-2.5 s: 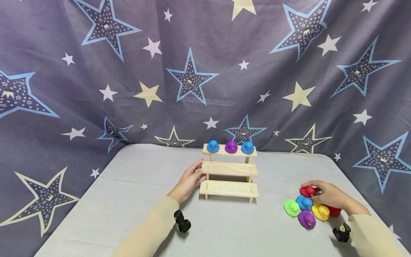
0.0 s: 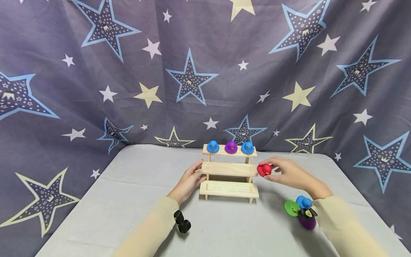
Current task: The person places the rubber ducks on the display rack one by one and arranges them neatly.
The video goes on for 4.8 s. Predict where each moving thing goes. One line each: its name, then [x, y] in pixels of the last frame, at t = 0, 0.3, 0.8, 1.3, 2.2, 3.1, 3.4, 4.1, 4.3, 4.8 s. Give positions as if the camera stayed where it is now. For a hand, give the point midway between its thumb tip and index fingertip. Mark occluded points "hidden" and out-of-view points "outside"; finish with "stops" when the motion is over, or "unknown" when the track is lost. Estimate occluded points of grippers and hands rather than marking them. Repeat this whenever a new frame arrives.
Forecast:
red rubber duck: [264, 170] [249, 169] [227, 167] [215, 166] stops
right hand: [258, 170] [243, 170] [222, 167] [209, 167] [207, 165] [217, 168] [228, 172] [256, 182] [262, 185] [275, 199]

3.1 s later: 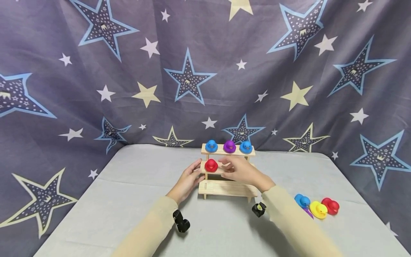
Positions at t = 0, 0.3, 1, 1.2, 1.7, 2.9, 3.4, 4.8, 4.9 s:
green rubber duck: [290, 205] [290, 205] [290, 205] [290, 205] [290, 205] [290, 205] [289, 204] [267, 181] [263, 179]
right hand: [216, 168] [226, 172] [255, 181] [260, 184] [273, 198] [280, 207] [280, 206] [259, 181] [255, 179]

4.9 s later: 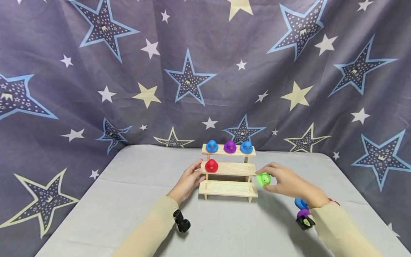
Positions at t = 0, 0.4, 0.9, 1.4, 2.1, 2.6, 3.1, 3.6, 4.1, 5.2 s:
green rubber duck: [263, 179] [247, 173] [232, 169] stops
right hand: [256, 180] [239, 173] [225, 169] [223, 167] [224, 167] [224, 166] [228, 165] [245, 170] [268, 175] [292, 198]

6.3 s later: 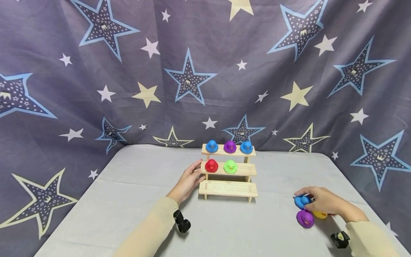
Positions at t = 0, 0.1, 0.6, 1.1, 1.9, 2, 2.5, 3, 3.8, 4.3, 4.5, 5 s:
blue rubber duck: [302, 202] [302, 202] [302, 202] [298, 190] [276, 176] [272, 176] [259, 169] [253, 167] [248, 168] stops
right hand: [295, 201] [295, 201] [294, 201] [288, 189] [268, 175] [265, 174] [252, 168] [246, 165] [242, 166] [243, 165] [244, 166] [255, 168]

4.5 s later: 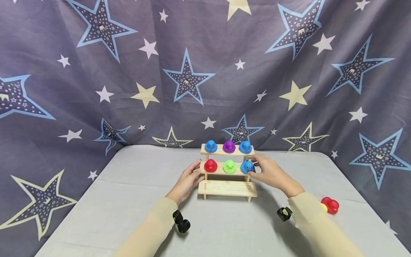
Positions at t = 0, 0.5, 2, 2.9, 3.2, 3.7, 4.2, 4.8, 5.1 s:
purple rubber duck: [304, 219] [304, 219] [304, 219] [304, 213] [304, 214] [304, 213] [296, 208] [275, 197] [263, 194]
right hand: [243, 165] [254, 167] [286, 198] [292, 216] [293, 217] [292, 217] [284, 210] [264, 198] [253, 195]

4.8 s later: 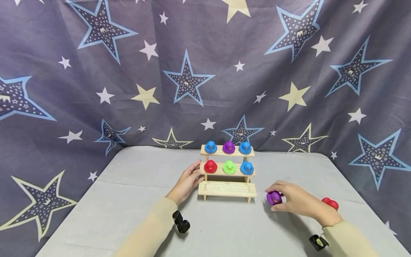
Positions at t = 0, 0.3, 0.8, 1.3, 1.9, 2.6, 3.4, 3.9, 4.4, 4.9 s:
purple rubber duck: [274, 198] [262, 195] [242, 191] [222, 189] [211, 187] stops
right hand: [264, 199] [253, 196] [233, 193] [213, 191] [204, 188] [203, 187] [210, 186] [226, 189] [251, 190] [279, 194]

